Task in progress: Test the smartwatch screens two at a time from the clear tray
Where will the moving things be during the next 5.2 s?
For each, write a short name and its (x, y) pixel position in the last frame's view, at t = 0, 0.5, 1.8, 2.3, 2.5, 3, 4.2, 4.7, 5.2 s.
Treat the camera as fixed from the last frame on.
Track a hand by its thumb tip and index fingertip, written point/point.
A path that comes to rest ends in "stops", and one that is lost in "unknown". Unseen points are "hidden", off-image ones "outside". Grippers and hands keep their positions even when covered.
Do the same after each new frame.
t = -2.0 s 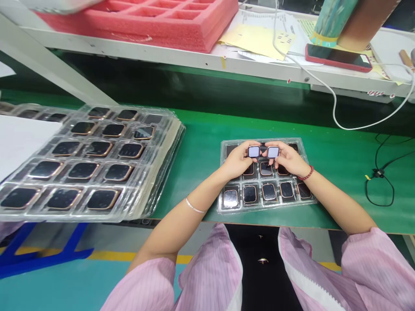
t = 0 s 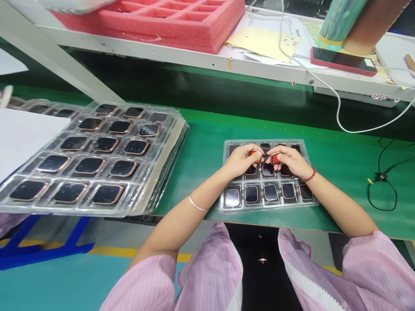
square rose-gold smartwatch: (255, 155) (255, 155) (256, 153) (255, 153) (256, 154) (257, 155) (255, 155) (256, 152) (255, 147)
left hand: (264, 154)/(262, 155) (261, 154)/(263, 151) (256, 160)/(261, 148) (255, 159)/(262, 146) (257, 157)/(263, 147) (259, 153)/(264, 150) (258, 160)/(263, 150) (258, 161)/(262, 147) (262, 157)/(261, 142)
right hand: (272, 156)/(267, 155) (270, 159)/(267, 156) (273, 161)/(266, 150) (272, 163)/(267, 154) (270, 163)/(268, 156) (271, 160)/(270, 158) (274, 163)/(267, 152) (272, 161)/(269, 139) (277, 149)/(271, 141)

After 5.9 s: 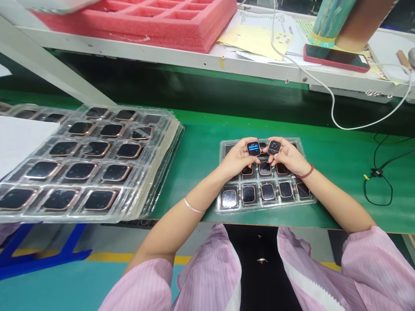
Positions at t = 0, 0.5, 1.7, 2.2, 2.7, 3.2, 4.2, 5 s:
square rose-gold smartwatch: (254, 149) (257, 153) (256, 154) (256, 156) (256, 155) (256, 156) (256, 155) (260, 282)
left hand: (258, 160)/(258, 140) (258, 159)/(262, 146) (258, 159)/(262, 148) (258, 160)/(263, 149) (257, 161)/(263, 149) (257, 161)/(263, 149) (258, 162)/(261, 145) outside/(280, 292)
right hand: (271, 158)/(270, 141) (269, 159)/(269, 148) (270, 159)/(268, 151) (269, 160)/(267, 151) (270, 161)/(267, 152) (270, 158)/(267, 151) (273, 163)/(268, 153) (283, 142)/(270, 140)

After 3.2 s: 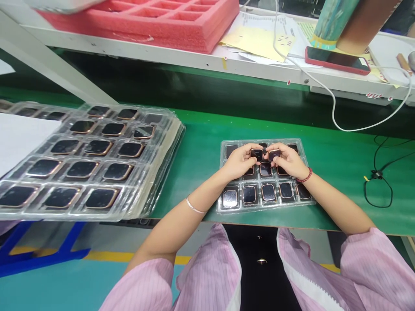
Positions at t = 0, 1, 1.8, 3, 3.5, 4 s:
square rose-gold smartwatch: (256, 155) (256, 155) (261, 280) (257, 155) (253, 154) (247, 151)
square rose-gold smartwatch: (274, 155) (275, 156) (278, 149) (280, 154) (356, 205) hidden
left hand: (257, 161)/(263, 149) (258, 162)/(261, 145) outside/(282, 290) (260, 162)/(264, 150) unknown
right hand: (270, 158)/(267, 151) (273, 163)/(268, 153) (283, 142)/(270, 140) (277, 159)/(273, 147) (345, 208)/(312, 172) unknown

